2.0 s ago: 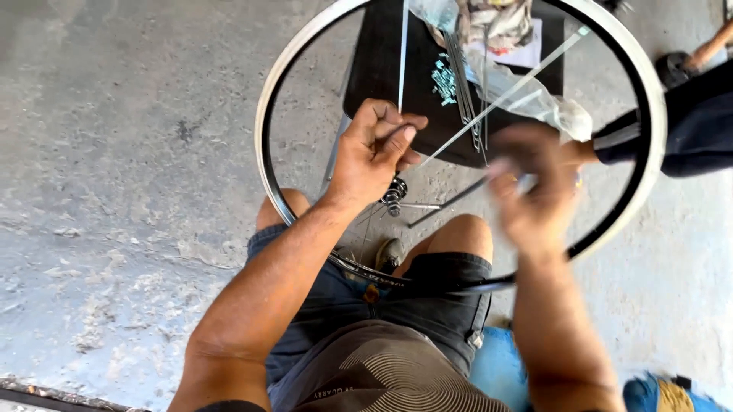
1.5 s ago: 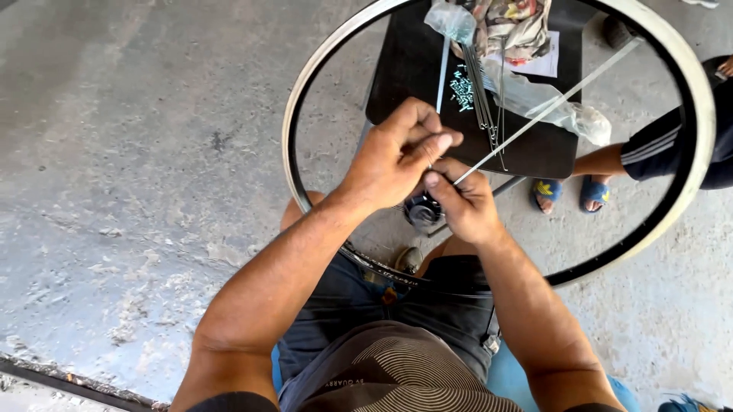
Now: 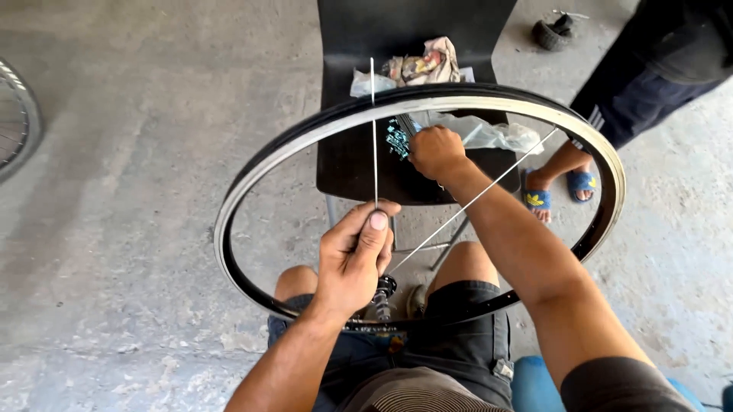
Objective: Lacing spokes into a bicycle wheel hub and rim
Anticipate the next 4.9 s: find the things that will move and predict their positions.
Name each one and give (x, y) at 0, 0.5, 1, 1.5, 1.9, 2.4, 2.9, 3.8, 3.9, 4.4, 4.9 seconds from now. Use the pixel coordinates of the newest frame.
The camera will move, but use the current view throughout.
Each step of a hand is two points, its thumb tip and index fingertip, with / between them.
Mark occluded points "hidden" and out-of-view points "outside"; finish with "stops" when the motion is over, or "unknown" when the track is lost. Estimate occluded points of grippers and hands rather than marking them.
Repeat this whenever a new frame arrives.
black and silver bicycle rim: (420, 209) (436, 225) (450, 241) (466, 272) (464, 276) (466, 278) (462, 277) (456, 280) (458, 281) (457, 279) (459, 269)
black wheel hub: (383, 292) (385, 300) (415, 318) (416, 334) (411, 338) (405, 344) (405, 347) (399, 351) (400, 351) (400, 350) (406, 337)
silver spoke: (470, 204) (482, 220) (498, 255) (548, 264) (551, 271) (548, 277) (546, 275) (541, 274) (545, 274) (542, 273) (531, 259)
silver spoke: (374, 166) (387, 174) (436, 188) (470, 208) (469, 218) (467, 223) (465, 225) (457, 224) (461, 226) (457, 226) (434, 202)
small turquoise spoke nipple: hidden hidden hidden (551, 94) (555, 107) (547, 107) (546, 116) (539, 102) hidden hidden hidden
left hand: (378, 217)/(398, 206) (385, 219)/(407, 211) (431, 235)/(451, 223) (450, 240)/(472, 237) (452, 243)/(475, 239) (453, 245)/(473, 246) (450, 248)/(471, 246) (446, 246)/(468, 242) (447, 246)/(469, 243) (446, 246)/(469, 243) (434, 238)/(456, 232)
right hand: (413, 153)/(418, 151) (403, 166)/(420, 157) (652, 313)/(586, 284) (577, 100)/(531, 83) (587, 107)/(535, 99) (564, 106)/(514, 97) (533, 114)/(527, 116) (535, 90)/(464, 60) (510, 86)/(453, 22) (509, 84)/(461, 64) (488, 96)/(456, 32)

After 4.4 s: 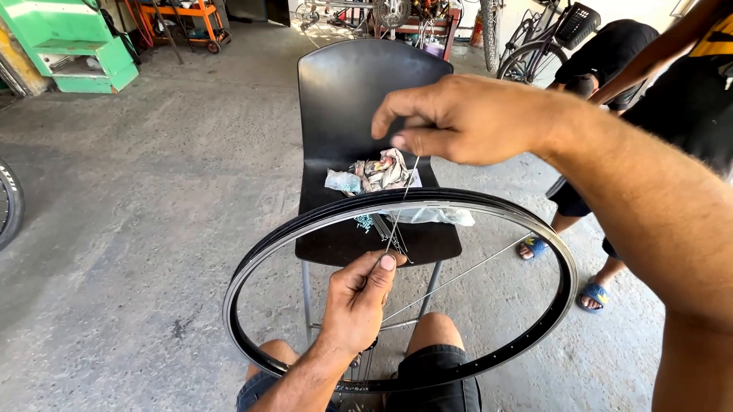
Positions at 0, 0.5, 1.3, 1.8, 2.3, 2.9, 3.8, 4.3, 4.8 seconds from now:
black and silver bicycle rim: (400, 290) (401, 285) (367, 245) (368, 251) (377, 248) (371, 247) stops
black wheel hub: (360, 353) (364, 344) (362, 348) (371, 318) (383, 320) (403, 328) (401, 331) (385, 333) (365, 321)
silver spoke: (456, 278) (449, 270) (446, 272) (439, 257) (451, 260) (470, 261) (466, 263) (452, 267) (435, 264)
silver spoke: (391, 238) (379, 235) (380, 229) (386, 236) (394, 238) (413, 243) (412, 241) (408, 240) (396, 229)
silver spoke: hidden hidden hidden hidden hidden hidden hidden (333, 251) (326, 236)
left hand: (389, 262)/(406, 264) (380, 259)/(398, 259) (377, 269)/(395, 271) (382, 287)/(387, 280) (370, 331)/(376, 308) (384, 338)/(391, 328) (378, 315)/(382, 308) (361, 283)/(351, 288) (343, 270)/(340, 248)
right hand: (400, 146)/(377, 138) (387, 148)/(377, 127) (396, 179)/(405, 181) (417, 298)/(420, 311) (382, 322)/(366, 308) (399, 336)/(390, 301) (400, 337)/(388, 328) (385, 340)/(372, 315) (433, 184)/(446, 173)

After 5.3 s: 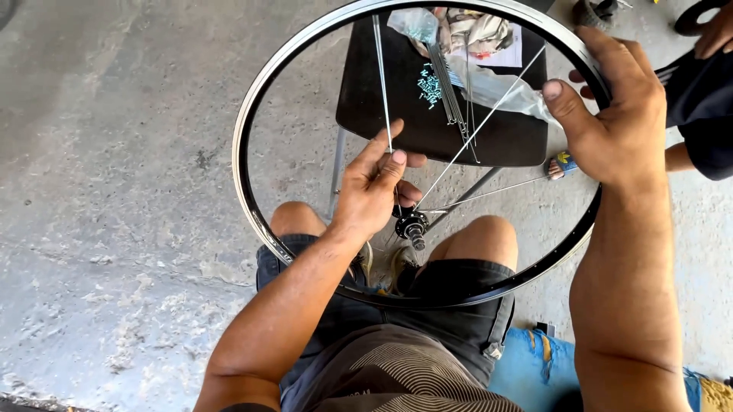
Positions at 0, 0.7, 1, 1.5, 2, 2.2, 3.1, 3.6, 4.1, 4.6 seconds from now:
black and silver bicycle rim: (426, 152) (426, 152) (436, 167) (427, 179) (421, 182) (428, 185) (427, 217) (399, 206) stops
black wheel hub: (410, 223) (405, 204) (403, 208) (389, 206) (389, 204) (392, 210) (403, 246) (419, 256) stops
silver spoke: (498, 191) (514, 184) (456, 207) (472, 203) (491, 201) (499, 206) (530, 241) (537, 243) stops
silver spoke: (481, 124) (500, 108) (527, 118) (468, 125) (458, 129) (480, 132) (534, 176) (554, 191) stops
silver spoke: (386, 109) (385, 94) (368, 78) (317, 87) (325, 94) (336, 94) (414, 114) (423, 132) (423, 133) (428, 136)
small turquoise spoke nipple: hidden (589, 23) (625, 47) (547, 51) (534, 56) (566, 59) (694, 104) (721, 123) (722, 122) (730, 127)
small turquoise spoke nipple: hidden hidden hidden hidden hidden hidden outside (438, 26) (443, 24) (451, 22)
left hand: (400, 154)/(398, 122) (379, 110)/(404, 106) (368, 104)/(396, 127) (322, 111)/(353, 135) (327, 100)/(355, 125) (336, 109)/(364, 132) (413, 130)/(436, 159) (417, 154)/(445, 176) (419, 157)/(444, 189) (420, 154)/(445, 185)
right hand: (546, 82)/(578, 28) (565, 98)/(592, 39) (625, 56)/(591, 45) (439, 88)/(439, 79) (431, 78)/(427, 74) (460, 54)/(457, 47) outside (409, 30)/(391, 3) outside (412, 12)/(433, 2)

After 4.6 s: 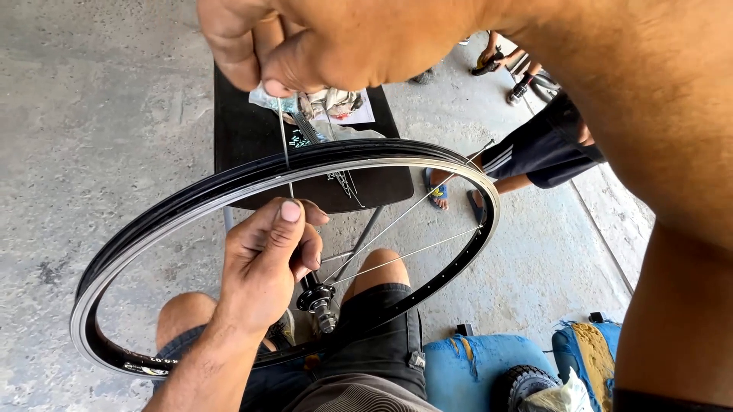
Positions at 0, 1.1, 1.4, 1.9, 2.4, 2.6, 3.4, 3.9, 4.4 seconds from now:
black and silver bicycle rim: (286, 261) (300, 258) (321, 264) (310, 263) (329, 246) (325, 241) (318, 240) (306, 231) (308, 232)
black wheel hub: (316, 298) (312, 303) (314, 303) (311, 292) (315, 282) (322, 276) (310, 260) (307, 252) (308, 259)
silver spoke: (407, 254) (402, 256) (413, 262) (412, 251) (403, 273) (403, 268) (389, 250) (371, 253) (378, 255)
silver spoke: (407, 212) (391, 222) (405, 210) (377, 214) (401, 262) (399, 258) (383, 243) (366, 229) (364, 190)
silver spoke: (291, 190) (289, 188) (292, 184) (262, 177) (262, 191) (267, 202) (257, 202) (269, 191) (263, 194)
small turquoise spoke nipple: (278, 100) (273, 78) (272, 72) (243, 100) (227, 116) hidden hidden hidden hidden
left hand: (291, 206)/(323, 227) (295, 203)/(323, 220) (295, 194)/(325, 213) (274, 199)/(301, 214) (266, 204)/(290, 218) (272, 214)/(295, 226) (286, 239)/(296, 258) (286, 225)/(299, 239) (286, 233)/(297, 253)
right hand: (243, 95)/(258, 87) (257, 68)/(246, 74) (242, 63)/(241, 60) (208, 90)/(231, 71) (281, 154)/(303, 117) (277, 147)/(305, 119) (263, 145)/(300, 114) (265, 118)/(302, 104) (354, 131)/(370, 125)

